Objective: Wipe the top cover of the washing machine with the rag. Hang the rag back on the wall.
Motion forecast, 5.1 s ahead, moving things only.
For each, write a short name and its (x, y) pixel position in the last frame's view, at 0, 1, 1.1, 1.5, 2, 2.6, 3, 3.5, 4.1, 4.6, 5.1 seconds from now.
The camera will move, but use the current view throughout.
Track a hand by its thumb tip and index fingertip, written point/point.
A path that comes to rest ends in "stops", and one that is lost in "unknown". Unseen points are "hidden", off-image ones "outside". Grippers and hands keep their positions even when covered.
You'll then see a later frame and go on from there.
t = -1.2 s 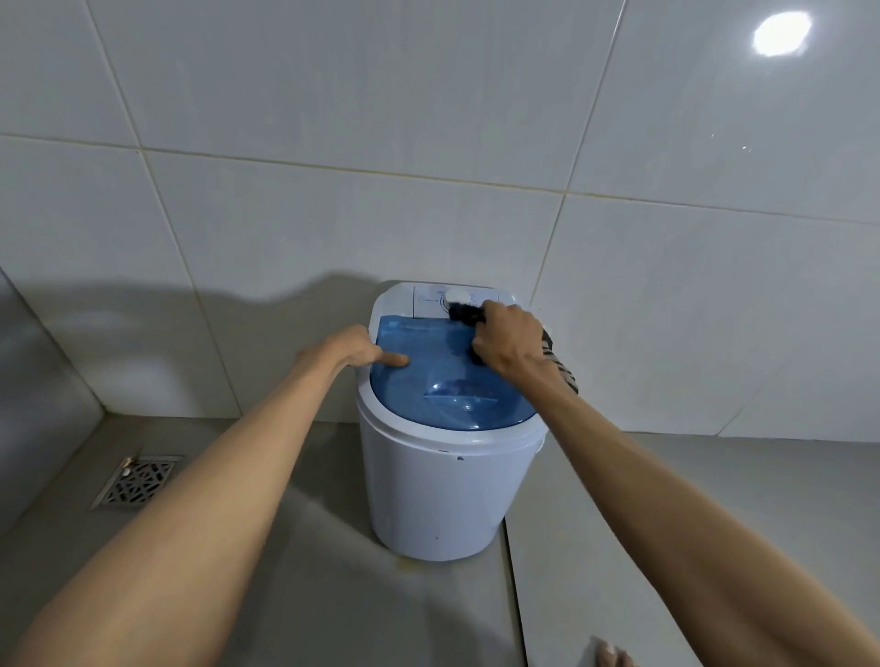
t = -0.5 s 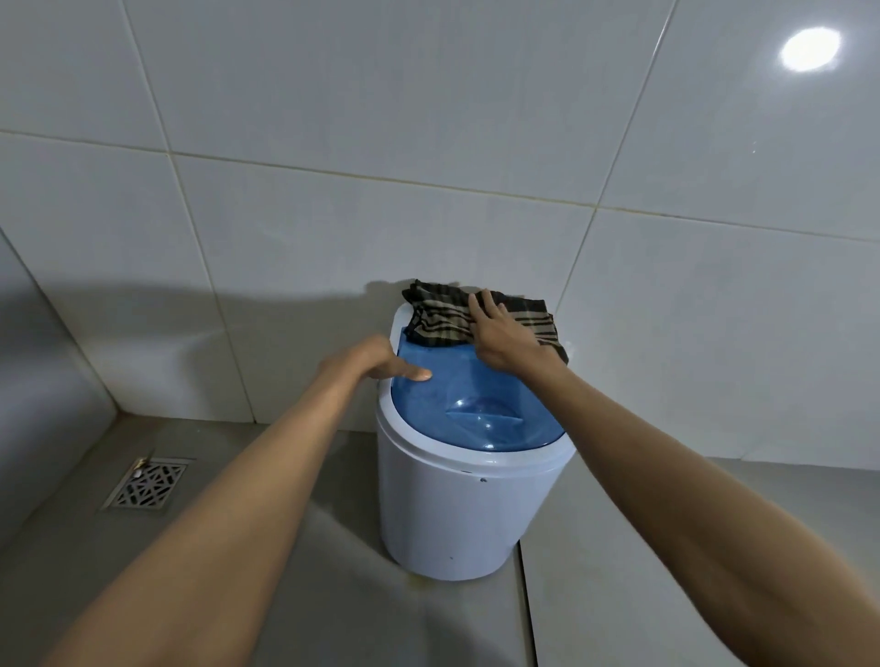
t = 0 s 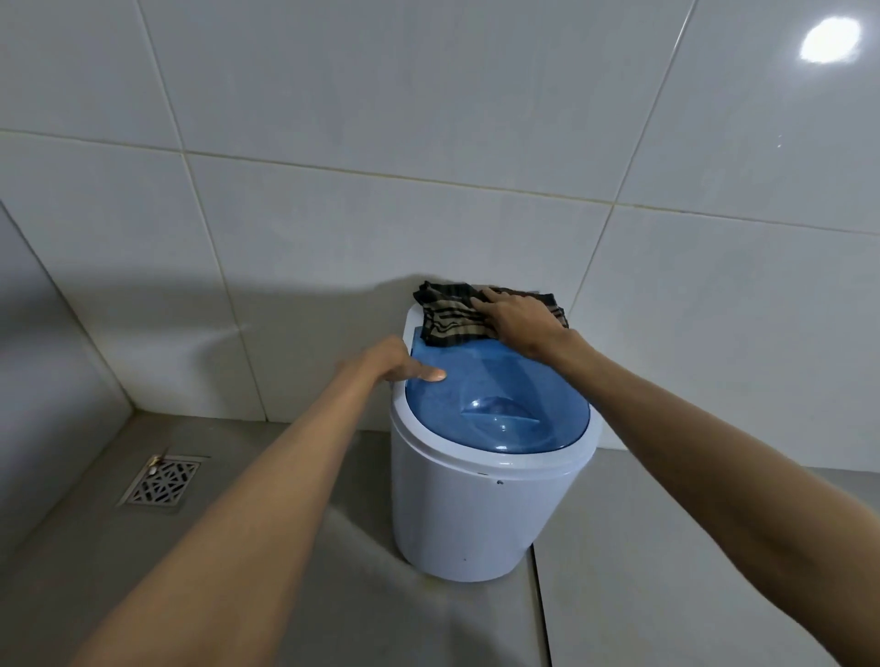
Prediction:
dark plaid rag: (481, 312) (492, 322) (489, 322) (468, 319) (465, 328) (468, 317) (463, 368) (516, 434) (578, 460) (532, 345) (558, 268)
left hand: (441, 373)/(409, 358) (442, 369)/(412, 329) (442, 367)/(412, 327) (447, 396)/(421, 358) (424, 320)/(397, 310) (473, 327)/(444, 287) (468, 376)/(436, 332) (561, 462)/(517, 385) (571, 453)/(594, 440) (552, 322)/(531, 310) (493, 257)/(509, 234)
right hand: (486, 324)/(472, 300) (486, 313)/(480, 318) (490, 320)/(481, 323) (424, 323)/(424, 299) (534, 326)/(533, 287) (573, 362)/(554, 352) (574, 364)/(559, 365) (575, 355)/(560, 351) (610, 380)/(595, 350) (600, 325)/(586, 301) (651, 211)/(631, 196)

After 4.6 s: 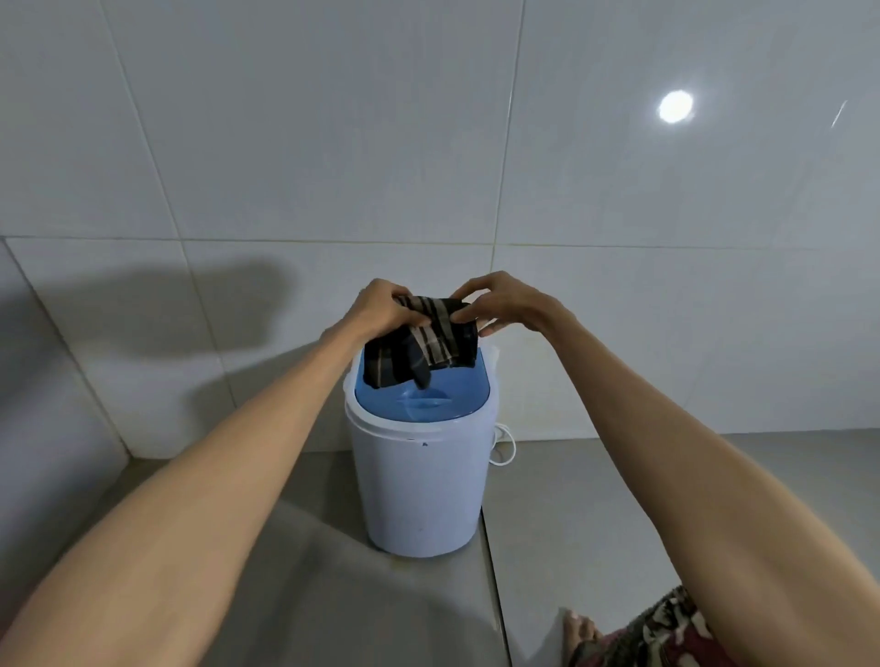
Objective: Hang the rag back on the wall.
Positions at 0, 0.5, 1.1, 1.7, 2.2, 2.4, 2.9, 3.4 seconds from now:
dark plaid rag: (421, 338) (425, 289) (377, 291) (338, 215) outside outside outside outside
left hand: (430, 322)/(419, 317) (383, 286)/(394, 273) (368, 242)/(369, 236) (312, 181)/(312, 177) outside outside outside outside
right hand: (457, 320)/(452, 308) (471, 252)/(462, 244) (399, 290)/(408, 280) (376, 178)/(366, 182) outside outside outside outside

